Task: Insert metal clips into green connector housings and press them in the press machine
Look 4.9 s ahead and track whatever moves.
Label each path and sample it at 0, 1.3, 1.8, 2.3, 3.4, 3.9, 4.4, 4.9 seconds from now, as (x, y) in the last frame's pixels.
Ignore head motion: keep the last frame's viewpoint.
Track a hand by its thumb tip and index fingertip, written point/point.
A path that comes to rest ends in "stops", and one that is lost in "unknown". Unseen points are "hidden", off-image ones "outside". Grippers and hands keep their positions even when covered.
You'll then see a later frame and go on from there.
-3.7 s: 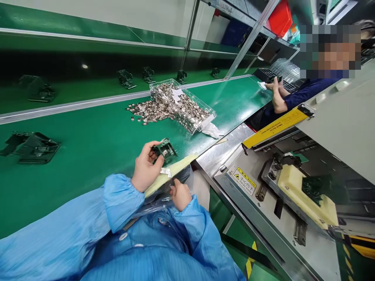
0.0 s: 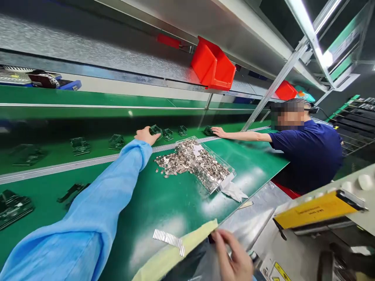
green connector housing: (155, 130) (155, 147) stops
green connector housing: (117, 142) (140, 216) (153, 241) (157, 264) outside outside (179, 247) (190, 248)
strip of metal clips: (169, 240) (169, 240) (169, 240) (169, 240) (169, 240) (169, 240) (181, 262) (186, 261)
left hand: (162, 134)/(153, 130) (142, 228)/(138, 185) (158, 259)/(158, 227) (154, 267)/(163, 240) outside/(162, 257) outside/(169, 264) (172, 243)/(175, 226) (185, 245)/(187, 228)
right hand: (217, 238)/(214, 233) (195, 221)/(195, 221) (165, 247)/(163, 250) (163, 260)/(163, 269) (164, 276)/(167, 278) outside (176, 257)/(183, 257) (182, 259)/(175, 268)

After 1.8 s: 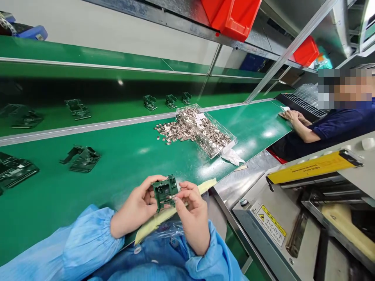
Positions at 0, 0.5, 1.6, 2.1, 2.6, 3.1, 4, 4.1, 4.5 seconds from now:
green connector housing: (166, 192) (171, 206) (173, 218) (180, 226) (186, 193) (196, 194) stops
strip of metal clips: (175, 193) (175, 193) (175, 193) (175, 193) (188, 207) stops
left hand: (169, 205)/(167, 183) (166, 210)/(172, 192) (168, 219)/(173, 204) (173, 226)/(178, 209) (180, 195)/(182, 183) (191, 196)/(193, 184) (187, 192)/(191, 181) stops
right hand: (175, 197)/(174, 199) (174, 206)/(174, 211) (177, 216)/(178, 217) (187, 226)/(187, 226) (183, 205)/(188, 204) (188, 206)/(182, 212) (186, 206)/(182, 210) (186, 207)/(182, 207) (185, 204)/(181, 211)

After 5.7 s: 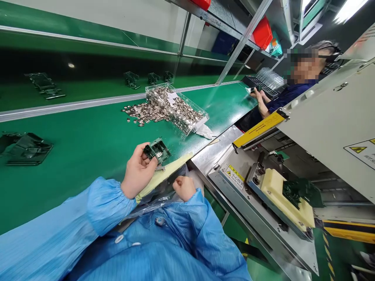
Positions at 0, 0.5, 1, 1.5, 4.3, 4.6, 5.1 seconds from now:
green connector housing: (158, 151) (169, 174) (172, 179) (261, 232) hidden hidden hidden
green connector housing: (45, 85) (45, 85) (45, 85) hidden (79, 84) (92, 84) (117, 137)
left hand: (160, 158)/(153, 146) (169, 178)/(166, 165) (168, 184)/(170, 172) (253, 218)/(261, 188) (91, 88)/(73, 78) (99, 88)/(80, 69) (123, 149)/(108, 130)
right hand: (176, 183)/(175, 188) (177, 179)/(174, 179) (176, 179)/(182, 180) (286, 258)/(295, 221) (160, 120)/(159, 119) (157, 122)/(156, 121) (153, 125)/(154, 125)

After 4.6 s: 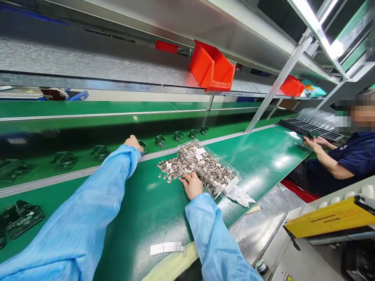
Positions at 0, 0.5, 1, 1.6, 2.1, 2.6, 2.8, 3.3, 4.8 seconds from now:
green connector housing: (141, 146) (146, 201) (153, 213) (167, 248) (163, 251) (168, 271) (169, 227) (179, 238) (194, 256)
strip of metal clips: (168, 248) (168, 248) (168, 248) (168, 248) (168, 248) (168, 248) (168, 248) (178, 273) (164, 243)
left hand: (144, 151)/(136, 140) (146, 215)/(139, 193) (152, 229)/(148, 205) (161, 258)/(161, 235) (162, 258)/(161, 239) (164, 274)/(165, 249) (169, 242)/(168, 224) (174, 252)/(176, 232) (186, 259)/(190, 240)
right hand: (182, 180)/(182, 178) (179, 182)/(179, 183) (180, 225)/(182, 226) (170, 249)/(169, 252) (166, 254)/(175, 251) (177, 272)/(184, 271) (195, 280)/(194, 276) (186, 280)/outside outside/(178, 270)

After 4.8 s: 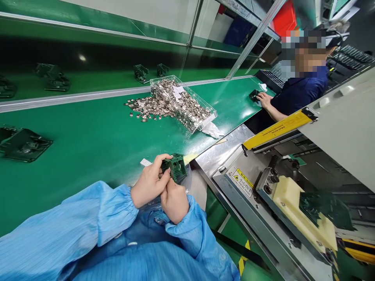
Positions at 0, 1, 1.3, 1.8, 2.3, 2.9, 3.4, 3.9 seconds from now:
green connector housing: (175, 168) (127, 148) (135, 150) (128, 147) (144, 161) (158, 177) (159, 179) (309, 252)
left hand: (168, 170)/(171, 158) (135, 152)/(125, 143) (138, 153)/(133, 144) (133, 153)/(124, 143) (150, 169)/(142, 162) (156, 182)/(152, 168) (156, 186)/(153, 172) (275, 236)/(282, 202)
right hand: (165, 186)/(162, 180) (177, 144)/(179, 148) (179, 146)/(184, 151) (186, 162)/(178, 159) (178, 180)/(180, 177) (166, 180)/(164, 179) (163, 180)/(170, 175) (305, 269)/(339, 251)

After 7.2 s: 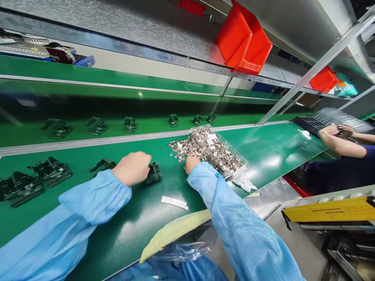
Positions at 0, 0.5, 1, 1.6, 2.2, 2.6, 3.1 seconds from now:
green connector housing: (152, 173) (144, 186) (166, 206) (166, 214) (167, 228) (185, 193) (176, 189)
strip of metal clips: (175, 202) (175, 202) (175, 202) (175, 202) (175, 202) (182, 208) (171, 211)
left hand: (148, 165)/(146, 167) (146, 198)/(140, 176) (166, 218)/(162, 195) (161, 219)/(165, 205) (166, 229)/(169, 215) (186, 198)/(181, 184) (179, 194)/(172, 180)
right hand: (184, 167)/(186, 167) (187, 183)/(187, 185) (179, 214)/(175, 213) (169, 217)/(177, 209) (172, 226)/(181, 226) (185, 212)/(185, 209) (202, 176)/(202, 176)

